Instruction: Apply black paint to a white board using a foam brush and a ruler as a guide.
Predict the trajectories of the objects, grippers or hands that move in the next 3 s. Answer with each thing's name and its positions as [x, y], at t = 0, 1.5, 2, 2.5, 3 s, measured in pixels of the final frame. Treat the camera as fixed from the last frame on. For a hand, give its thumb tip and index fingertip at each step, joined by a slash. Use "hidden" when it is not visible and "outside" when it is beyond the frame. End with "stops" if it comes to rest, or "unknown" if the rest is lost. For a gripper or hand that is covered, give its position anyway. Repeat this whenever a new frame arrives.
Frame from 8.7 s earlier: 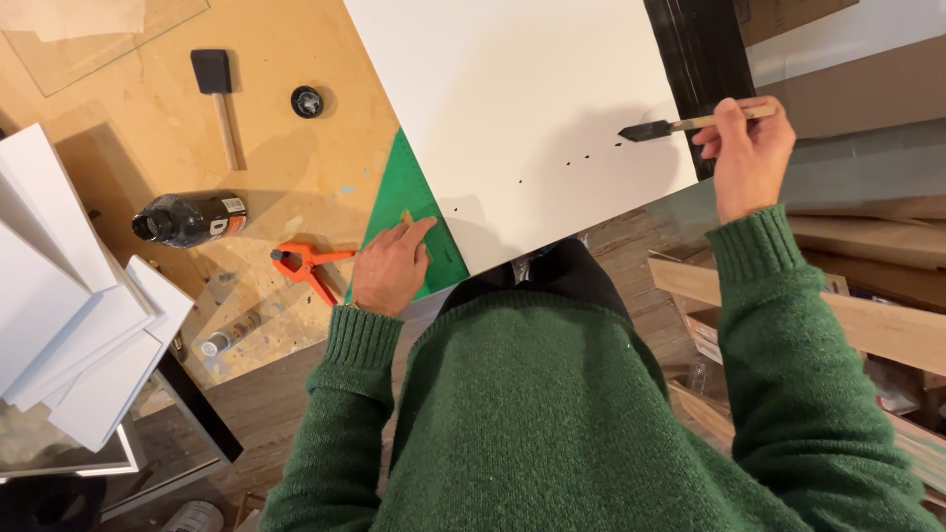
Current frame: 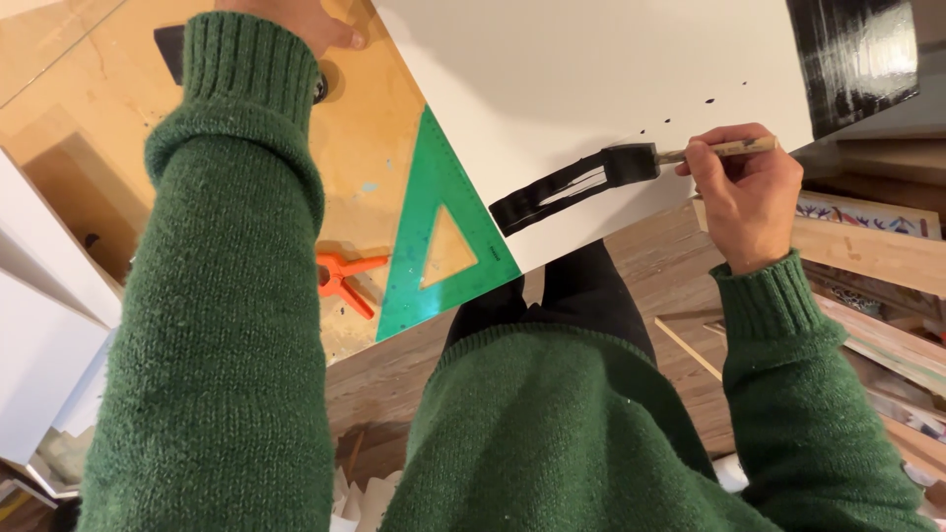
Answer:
foam brush with paint-stained wooden handle: [680, 155] [735, 140] [765, 130] [783, 127] [807, 117]
left hand: [359, 30]/[305, 13] [341, 63]/outside [340, 64]/outside [342, 72]/outside [338, 79]/outside
right hand: [694, 147]/[701, 144] [750, 132]/[757, 128] [782, 124]/[787, 125] [805, 119]/[807, 122] [836, 111]/[837, 117]

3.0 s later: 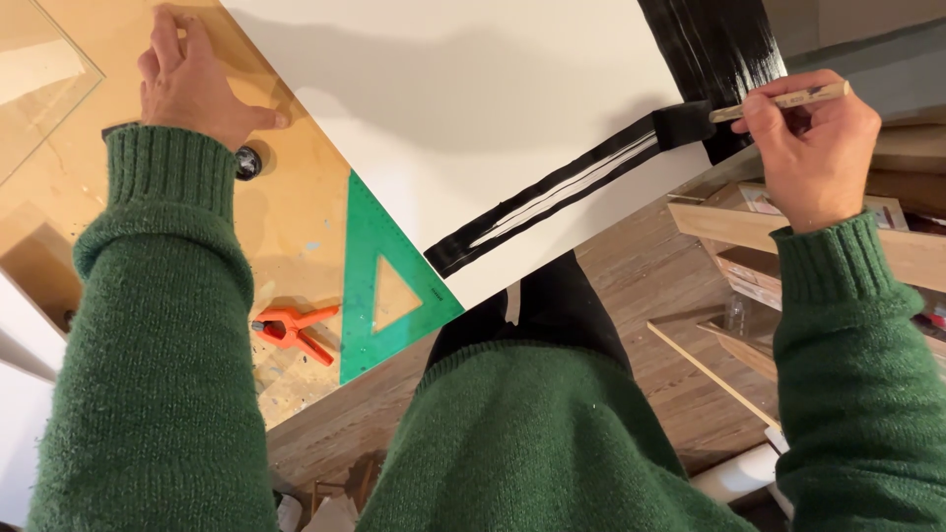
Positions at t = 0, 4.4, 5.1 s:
foam brush with paint-stained wooden handle: [735, 112] [637, 204] [565, 236]
left hand: [281, 125]/[188, 23] [286, 100]/[234, 65] [289, 106]/[220, 32]
right hand: [760, 104]/[764, 109] [638, 197]/[643, 196] [574, 237]/[573, 228]

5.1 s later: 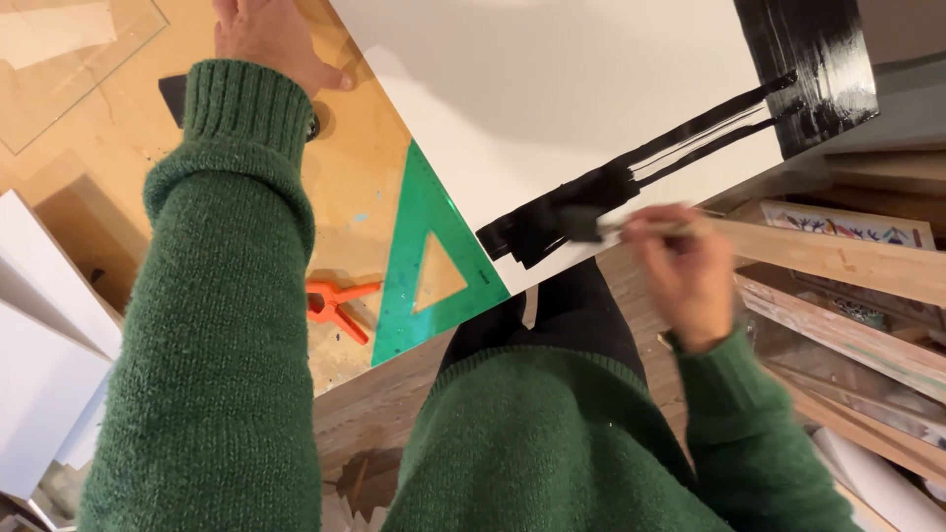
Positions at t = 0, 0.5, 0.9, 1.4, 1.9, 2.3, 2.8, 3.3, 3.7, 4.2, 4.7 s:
foam brush with paint-stained wooden handle: [627, 226] [758, 162] [589, 232] [670, 196] [796, 169] [664, 244] [645, 267] [734, 212] [681, 214] [602, 253] [653, 226]
left hand: [348, 81]/[286, 1] [343, 82]/outside [338, 81]/outside [337, 85]/outside [337, 80]/outside [341, 78]/outside [340, 77]/outside [339, 78]/outside [342, 71]/outside [348, 63]/outside [347, 57]/[296, 19]
right hand: [636, 228]/[635, 219] [765, 165]/[775, 169] [590, 242]/[595, 228] [658, 204]/[656, 198] [798, 167]/[806, 164] [675, 241]/[678, 235] [649, 275]/[657, 265] [772, 213]/[765, 205] [712, 208]/[705, 202] [632, 250]/[628, 242] [683, 221]/[675, 215]

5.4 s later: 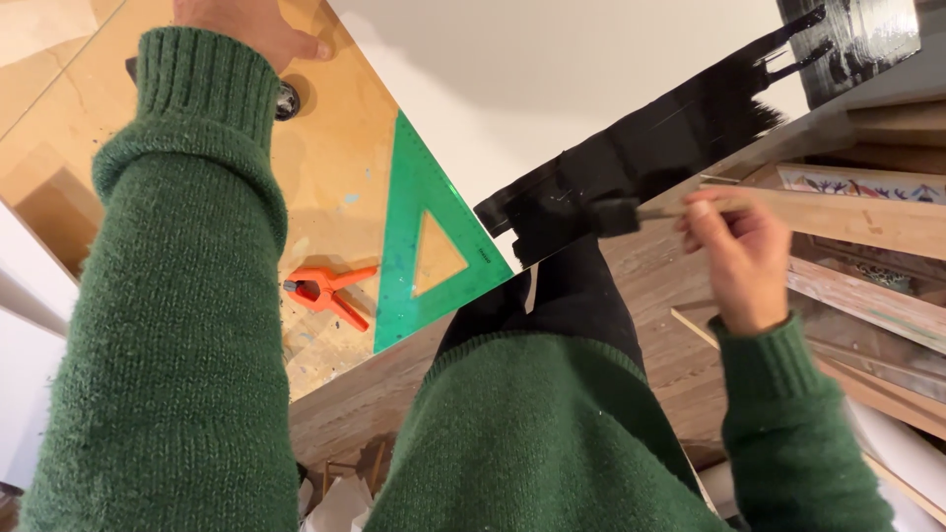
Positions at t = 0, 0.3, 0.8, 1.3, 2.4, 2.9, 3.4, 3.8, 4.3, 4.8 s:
foam brush with paint-stained wooden handle: [664, 213] [557, 265] [671, 182] [684, 156] [543, 208] [680, 139] [584, 186] [557, 193] [654, 169] [696, 171]
left hand: [324, 44]/[267, 10] [325, 38]/[269, 10] [326, 41]/[268, 13] [326, 38]/[270, 10] [325, 36]/[270, 11] [325, 38]/[271, 17] [323, 37]/[269, 17] [325, 39]/[270, 19] [329, 34]/outside [485, 319]/[451, 273]
right hand: [698, 207]/[692, 200] [588, 262]/[581, 251] [708, 173]/[698, 171] [730, 144]/[721, 146] [568, 203]/[561, 196] [722, 126]/[711, 133] [617, 178]/[607, 173] [586, 182]/[579, 179] [695, 162]/[683, 160] [741, 163]/[734, 165]

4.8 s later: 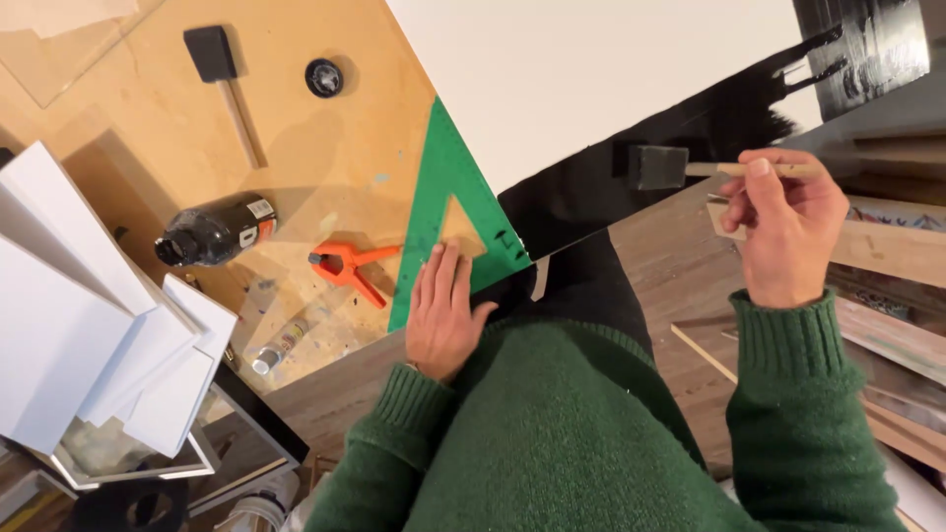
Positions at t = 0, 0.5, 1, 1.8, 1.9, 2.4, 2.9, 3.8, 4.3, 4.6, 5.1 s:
foam brush with paint-stained wooden handle: [714, 168] [708, 199] [674, 213] [684, 197] [632, 218] [704, 192] [694, 183] [860, 131] outside [936, 64] outside
green triangular ruler: [454, 225] [439, 247] stops
orange spring clamp: [346, 265] [372, 267] [363, 258] stops
left hand: [491, 307]/[462, 255] [463, 311]/[441, 280] [462, 313]/[440, 282] [462, 311]/[439, 281] [463, 310]/[440, 281] [462, 311]/[438, 284] [459, 309]/[436, 281] [438, 202]/[410, 173] outside outside outside
right hand: [758, 162]/[751, 165] [744, 193]/[736, 192] [709, 206]/[702, 203] [714, 186]/[710, 185] [658, 212]/[653, 207] [732, 184]/[727, 183] [734, 172]/[729, 174] [917, 130]/[897, 134] outside outside outside

